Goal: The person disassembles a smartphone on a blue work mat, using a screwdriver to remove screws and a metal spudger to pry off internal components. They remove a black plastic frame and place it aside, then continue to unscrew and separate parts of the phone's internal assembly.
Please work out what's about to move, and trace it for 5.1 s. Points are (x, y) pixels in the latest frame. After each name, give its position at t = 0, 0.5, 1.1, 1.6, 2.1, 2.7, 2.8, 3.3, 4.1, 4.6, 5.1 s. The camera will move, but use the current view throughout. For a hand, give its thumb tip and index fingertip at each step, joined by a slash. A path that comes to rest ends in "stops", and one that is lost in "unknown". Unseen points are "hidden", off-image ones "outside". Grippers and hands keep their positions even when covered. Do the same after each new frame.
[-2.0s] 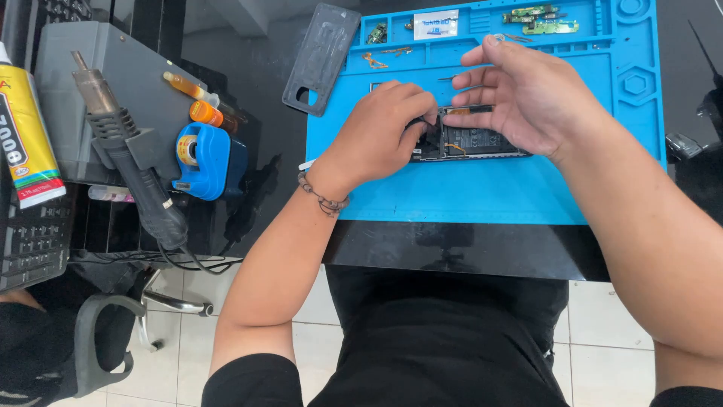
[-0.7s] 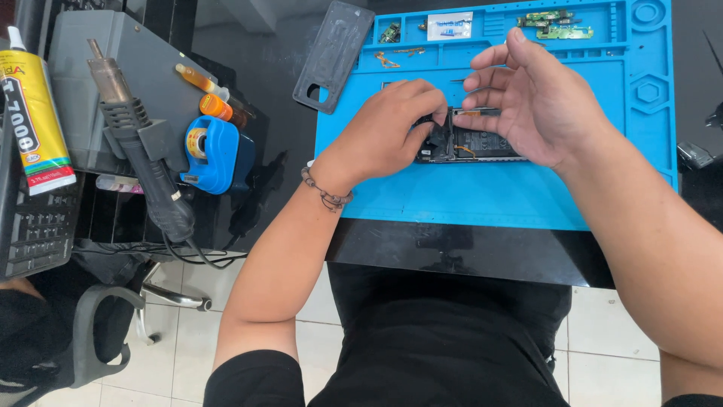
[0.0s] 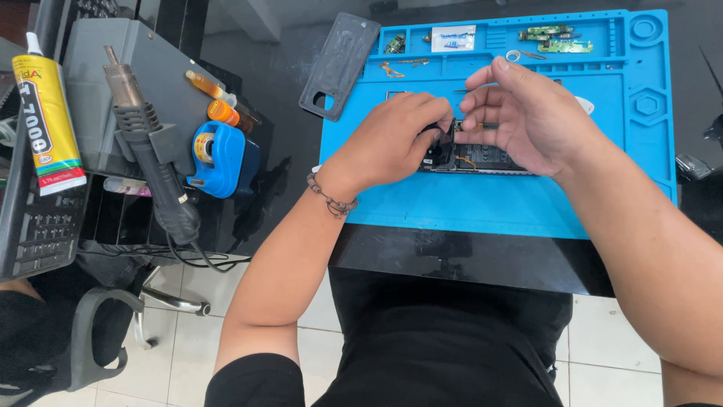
left hand: (434, 133)/(440, 134) (438, 148)/(451, 123) (445, 176)/(452, 121) (446, 177)/(447, 131) (444, 178)/(445, 132) (434, 180)/(452, 96) (430, 180)/(450, 97) (425, 180)/(444, 104) (426, 181)/(432, 126) (424, 177)/(433, 118) (431, 185)/(429, 132)
right hand: (498, 63)/(471, 86) (505, 57)/(474, 84) (506, 55)/(475, 88) (480, 78)/(461, 97) (480, 78)/(463, 95) (457, 135)/(456, 108) (455, 134)/(452, 117) (452, 133)/(453, 122) (451, 129)/(450, 122) (451, 129)/(447, 123) (442, 127)/(444, 127)

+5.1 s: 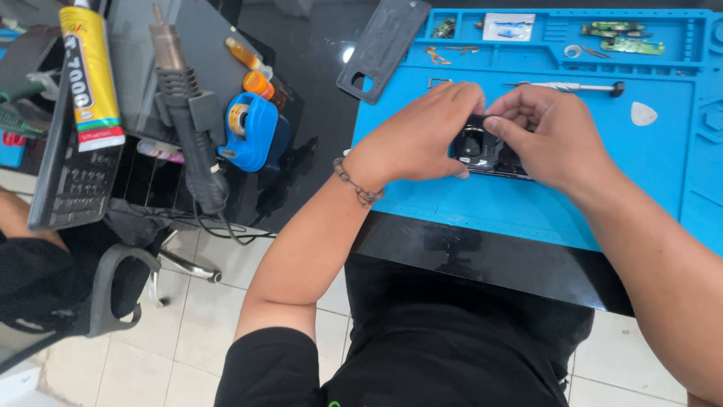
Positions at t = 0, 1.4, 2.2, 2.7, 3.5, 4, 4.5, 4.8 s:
silver precision screwdriver: (565, 87) (565, 87) (565, 87) (565, 87) (616, 39) (475, 138) (461, 141) (462, 145)
left hand: (468, 180)/(475, 125) (440, 161)/(464, 128) (449, 171)/(464, 126) (470, 152)/(487, 122) (469, 139)/(470, 124) (461, 140)/(458, 125) stops
right hand: (488, 120)/(490, 121) (487, 144)/(491, 120) (487, 180)/(493, 114) (495, 155)/(502, 108) (650, 43)/(646, 42) (496, 124)/(509, 114) (473, 134)/(486, 112) (475, 136)/(488, 114)

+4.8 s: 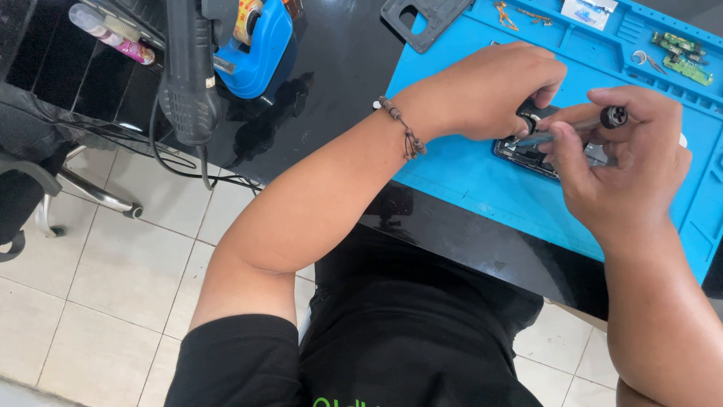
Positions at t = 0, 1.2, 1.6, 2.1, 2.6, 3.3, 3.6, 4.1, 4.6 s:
silver precision screwdriver: (565, 131) (564, 131) (570, 135) (716, 62) (701, 91) stops
left hand: (515, 127)/(531, 106) (523, 104)/(548, 98) (522, 104)/(542, 101) (504, 149)/(554, 106) (491, 161)/(512, 102) (492, 159)/(521, 99) (494, 160)/(513, 102) stops
right hand: (561, 122)/(602, 102) (525, 136)/(591, 116) (560, 139)/(599, 121) (672, 74)/outside (541, 164)/(571, 78) (521, 160)/(535, 118) (531, 157)/(545, 104) (525, 160)/(555, 85) (513, 166)/(546, 93)

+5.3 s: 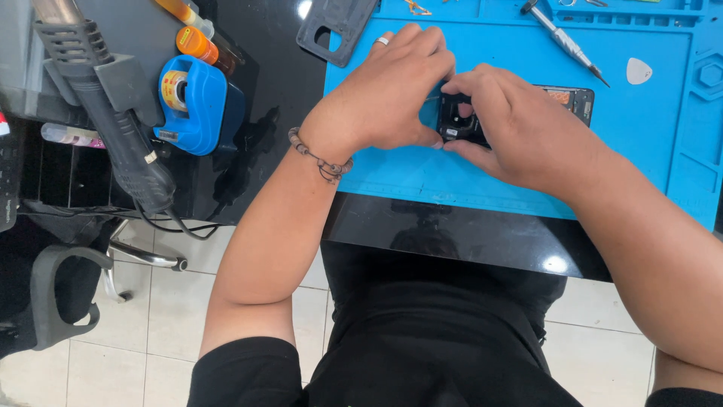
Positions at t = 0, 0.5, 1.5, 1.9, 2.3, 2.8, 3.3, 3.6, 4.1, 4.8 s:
black plastic inner frame: (462, 116) (463, 115) (465, 113) (498, 94) (523, 58) (523, 57) (521, 56) (529, 64) (526, 69) (521, 76)
left hand: (441, 144)/(432, 92) (439, 146)/(435, 91) (439, 139)/(436, 90) (439, 144)/(443, 85) (475, 75)/(479, 61) (477, 52)/(473, 54) (471, 49)/(471, 54) (480, 50)/(481, 54) (498, 65)/(494, 60) (505, 62)/(493, 62)
right hand: (451, 150)/(450, 95) (471, 112)/(463, 83) (467, 111)/(454, 89) (501, 75)/(500, 51) (539, 35)/(564, 8) (537, 34)/(572, 10) (532, 39)/(571, 15) (498, 66)/(532, 31) (515, 54)/(529, 65) (522, 51)/(513, 54)

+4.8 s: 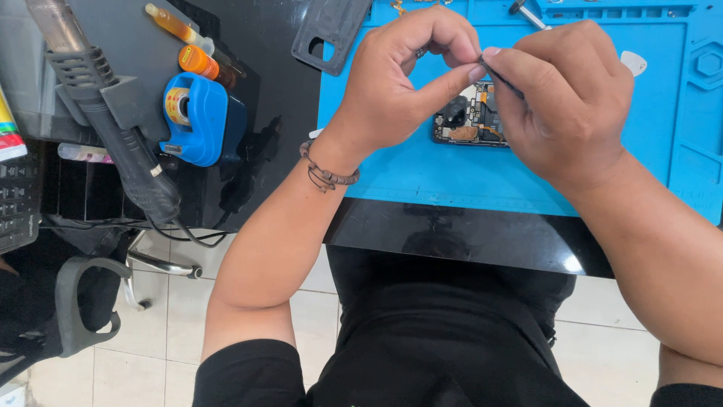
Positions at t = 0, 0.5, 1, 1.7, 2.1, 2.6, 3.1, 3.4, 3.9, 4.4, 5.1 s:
black plastic inner frame: (503, 77) (504, 76) (499, 75) (529, 58) (527, 58) (521, 47) (491, 65) (491, 76) (471, 41) (418, 6) outside
left hand: (480, 65)/(469, 66) (478, 59)/(471, 64) (467, 55)/(460, 67) (406, 36)/(424, 5) (400, 36)/(416, 20) (440, 31)/(441, 18) (471, 68)/(458, 80) (472, 72)/(459, 85) (448, 36)/(430, 57) outside outside
right hand: (501, 53)/(492, 56) (492, 52)/(493, 50) (491, 52)/(490, 50) (507, 38)/(516, 30) (505, 41)/(514, 30) (538, 31)/(541, 15) (507, 58)/(512, 33) (516, 42)/(513, 48) (512, 48)/(510, 44) (522, 39)/(514, 12) (547, 27)/outside

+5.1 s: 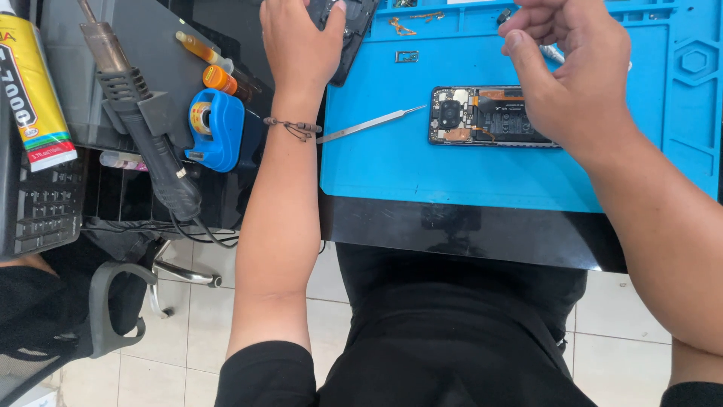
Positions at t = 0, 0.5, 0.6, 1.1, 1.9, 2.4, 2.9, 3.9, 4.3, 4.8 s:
black plastic inner frame: (348, 14) (336, 8) (324, 10) (300, 9) (292, 33) stops
silver precision screwdriver: (551, 52) (551, 52) (551, 52) (551, 52) (551, 52) (551, 52) (551, 52) (551, 52) (551, 52) (545, 35)
thin metal spudger: (371, 123) (371, 123) (371, 123) (371, 123) (371, 123) (389, 117) (408, 110) (394, 90) (370, 72) (339, 123)
opened smartphone body: (498, 116) (498, 116) (498, 116) (498, 116) (498, 116) (496, 120) (496, 120) (475, 122) (452, 133) (452, 133)
dark gray phone back cover: (349, 43) (343, 19) (330, 23) (302, 21) (292, 36) stops
left hand: (340, 7)/outside (354, 21)/outside (340, 18)/outside (318, 22)/outside (392, 32)/(388, 28) (418, 118)/(417, 96) (396, 119)/(400, 112) (384, 90)/(386, 95) (348, 81)/(347, 85) (339, 80)/(341, 81)
right hand: (518, 34)/(516, 5) outside outside/(606, 1) (549, 53)/(554, 29) (550, 52)/(553, 29) (480, 154)/(471, 90) (462, 157)/(454, 116) (463, 159)/(456, 74) (463, 135)/(462, 63) (555, 50)/(549, 19)

